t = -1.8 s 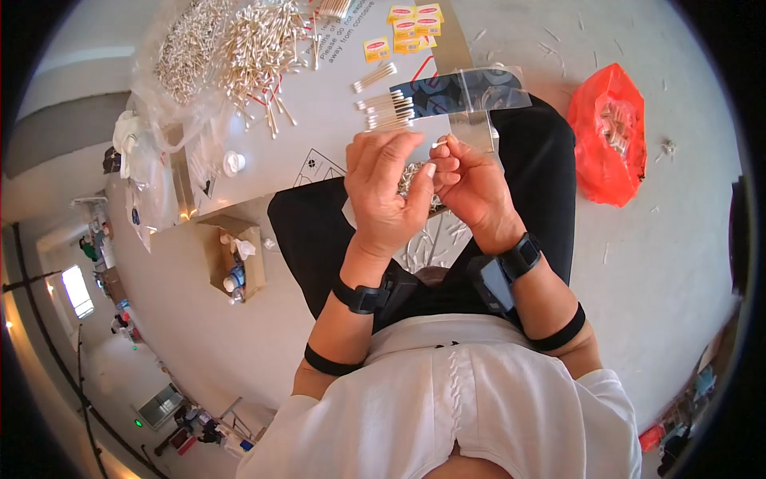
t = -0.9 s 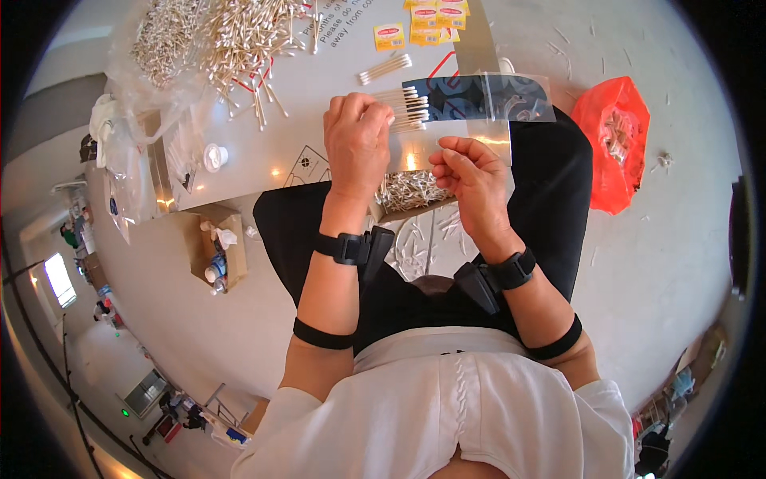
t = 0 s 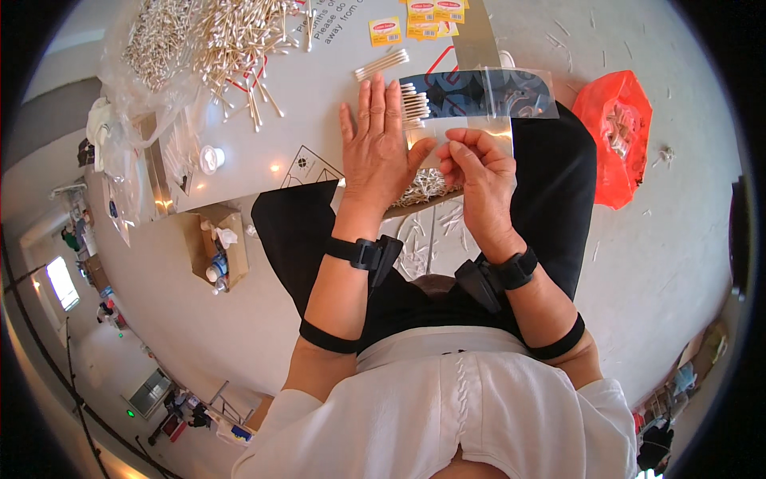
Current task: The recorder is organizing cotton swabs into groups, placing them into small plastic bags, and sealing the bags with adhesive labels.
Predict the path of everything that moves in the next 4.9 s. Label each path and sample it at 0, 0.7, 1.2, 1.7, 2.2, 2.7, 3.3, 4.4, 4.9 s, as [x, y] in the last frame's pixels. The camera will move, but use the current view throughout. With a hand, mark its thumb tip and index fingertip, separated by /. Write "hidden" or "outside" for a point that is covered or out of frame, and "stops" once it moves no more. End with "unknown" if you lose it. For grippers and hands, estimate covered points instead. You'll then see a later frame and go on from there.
row of cotton swabs: [409, 104] [395, 108] [411, 106] [443, 94] [454, 93] [460, 93] [459, 93] [484, 91] [484, 91]
small clear plastic bag: [522, 93] [522, 93] [522, 93] [522, 93] [522, 93] [500, 89] hidden [522, 93] [526, 91]
left hand: [432, 139]/[392, 83] [329, 102]/[340, 73] [354, 96]/[369, 68] [397, 75]/[405, 53] [455, 100]/[426, 52] [474, 125]/[447, 68] [482, 127]/[447, 67] [492, 111]/[457, 54] [442, 71]/[422, 41]
right hand: [451, 144]/[443, 139] [447, 73]/[428, 54] [457, 72]/[439, 55] [493, 61]/[474, 46] [483, 88]/[486, 43] [487, 108]/[474, 69] [492, 85]/[497, 87] [553, 97]/[548, 96] [507, 78]/[507, 78]

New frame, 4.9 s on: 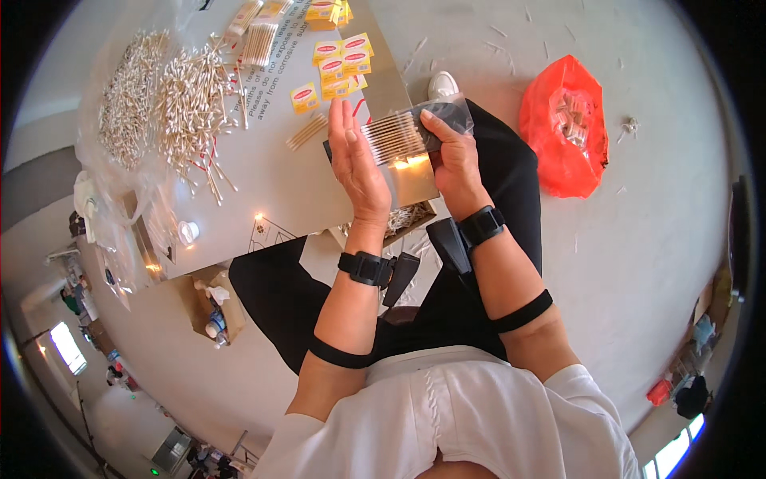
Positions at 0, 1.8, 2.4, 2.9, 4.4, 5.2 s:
row of cotton swabs: [393, 138] [400, 134] [409, 133] [411, 131] [403, 135] [403, 135]
yellow label: [304, 97] [341, 124] [377, 136] [387, 132] [405, 132] [405, 132]
left hand: [350, 130]/[337, 100] [332, 116]/[334, 119] [372, 137]/[364, 155] [391, 132]/[380, 154] [318, 143]/[295, 121] [264, 128]/[257, 126]
right hand: [425, 111]/[427, 109] [423, 116]/[424, 115] [421, 117]/[422, 115] [421, 116]/[422, 114] [455, 113]/[457, 110] [325, 141]/[316, 135]

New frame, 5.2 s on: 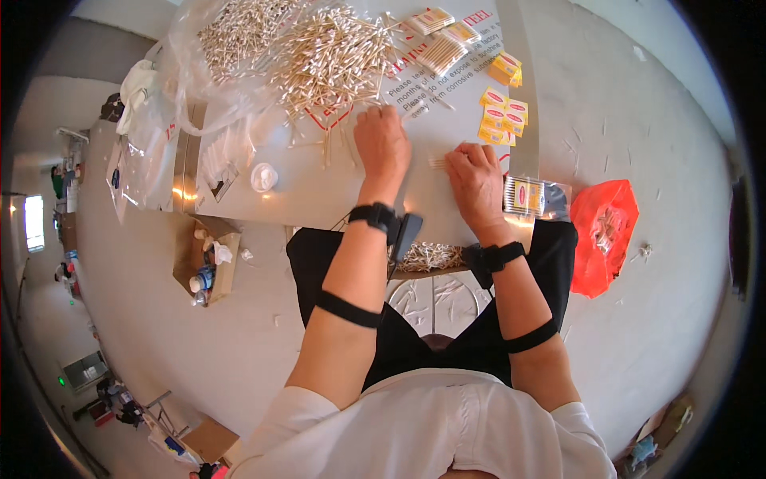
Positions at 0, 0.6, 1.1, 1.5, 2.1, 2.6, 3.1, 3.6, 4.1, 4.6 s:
bunch of cotton swabs: [440, 162] [434, 185] [435, 177] [433, 177] [448, 176] [454, 181] [439, 179] stops
left hand: [396, 123]/[392, 118] [439, 111]/[445, 95] [350, 146]/[324, 141] [351, 145]/[341, 146] [431, 169]/[433, 151] [461, 203]/[443, 154] [419, 164]/[405, 134] [418, 158]/[423, 153] [427, 161]/[428, 155] [423, 149]/[426, 146]
right hand: [455, 167]/[452, 158] [439, 199]/[444, 182] [441, 198]/[446, 182] [438, 198]/[445, 183] [464, 196]/[462, 184] [481, 183]/[484, 161] [483, 159]/[479, 139] [478, 158]/[473, 141] [476, 157]/[470, 141] [474, 156]/[467, 143]

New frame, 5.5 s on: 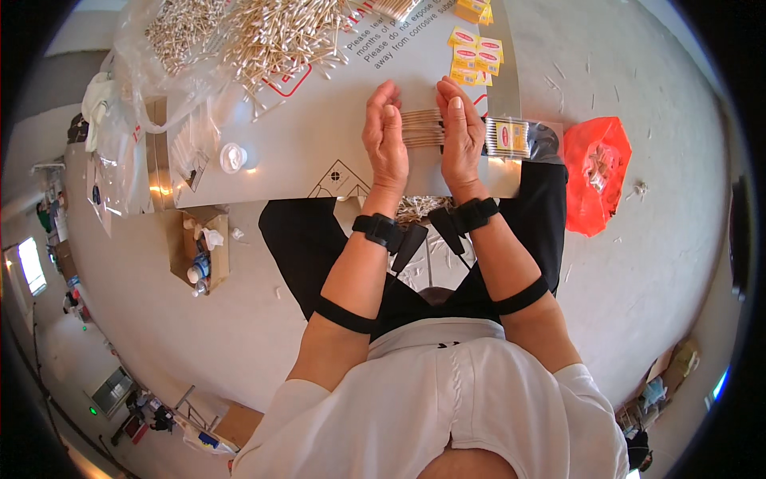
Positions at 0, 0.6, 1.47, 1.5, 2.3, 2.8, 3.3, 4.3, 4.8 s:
single cotton swab: [270, 109] [271, 106] [376, 103] [376, 103] [376, 103] [376, 103] [376, 103] hidden hidden
single cotton swab: hidden hidden hidden hidden [362, 88] [388, 116] [388, 116] hidden hidden
single cotton swab: hidden hidden hidden hidden hidden [376, 71] [372, 190] hidden hidden
left hand: [390, 104]/[391, 83] [269, 117]/[264, 110] [271, 111]/[264, 119] [273, 115]/[267, 121] [357, 92]/[355, 96] [359, 78]/[354, 78] [365, 180]/[363, 175] [418, 119]/[391, 83] [406, 118]/[370, 82]
right hand: [456, 98]/[443, 82] [465, 105]/[452, 89] [460, 106]/[449, 92] [460, 106]/[449, 92] [459, 106]/[449, 90] [459, 106]/[449, 92] [461, 103]/[450, 89] [468, 102]/[454, 82] [480, 107]/[462, 88]

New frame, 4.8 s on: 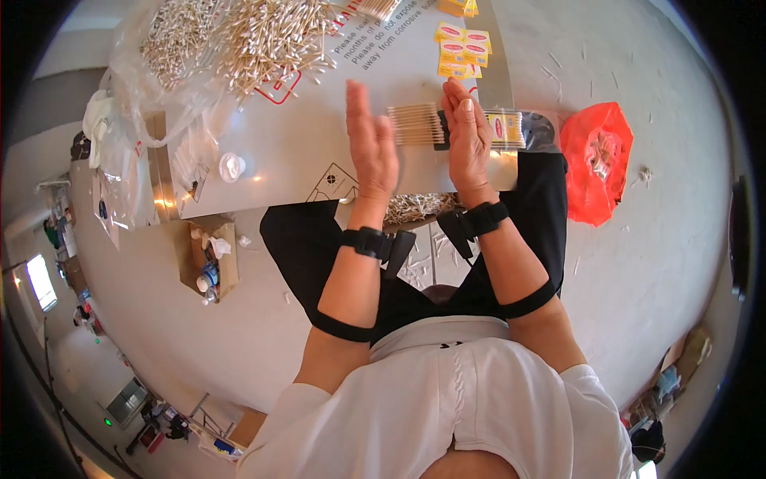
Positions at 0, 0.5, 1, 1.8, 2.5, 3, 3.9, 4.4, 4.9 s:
bunch of cotton swabs: [414, 123] [425, 119] [419, 121] [420, 127] [433, 125] stops
left hand: [395, 116]/[358, 83] [448, 159]/[411, 105] [378, 91]/[371, 66] [365, 138]/[337, 111] [451, 168]/[424, 109] unknown
right hand: [470, 100]/[452, 82] [471, 105]/[453, 87] [453, 91]/[442, 73] [487, 131]/[475, 127] [457, 144]/[455, 142] [450, 145]/[451, 145] [449, 143]/[450, 144] [450, 139]/[449, 126] [448, 133]/[448, 121]

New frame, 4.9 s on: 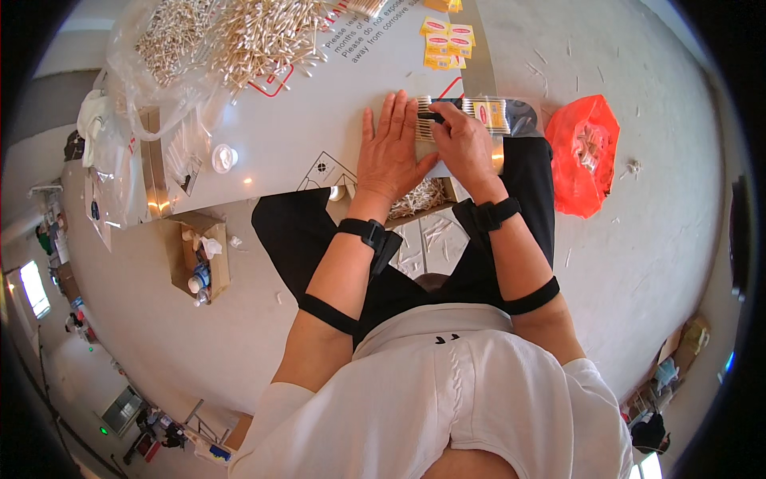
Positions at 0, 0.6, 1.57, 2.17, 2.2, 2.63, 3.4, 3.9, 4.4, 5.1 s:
bunch of cotton swabs: [423, 120] [422, 120] [422, 123] [423, 119] [424, 119] [424, 116] [412, 120] [417, 119] [418, 121] [440, 119]
single cotton swab: hidden [418, 98] [402, 82] stops
left hand: [438, 152]/[411, 98] [440, 154]/[410, 100] [434, 147]/[409, 101] [440, 144]/[409, 98] [440, 144]/[409, 98] [438, 142]/[409, 97] [376, 103]/[370, 81] [411, 124]/[386, 88] [430, 155]/[405, 106] [456, 152]/[430, 102]
right hand: [435, 123]/[435, 112] [435, 120]/[433, 105] [443, 142]/[435, 101] [438, 131]/[433, 104] [438, 131]/[433, 104] [452, 137]/[456, 101] [457, 93]/[444, 74] [475, 108]/[465, 91] [485, 130]/[490, 116] [460, 136]/[490, 93]

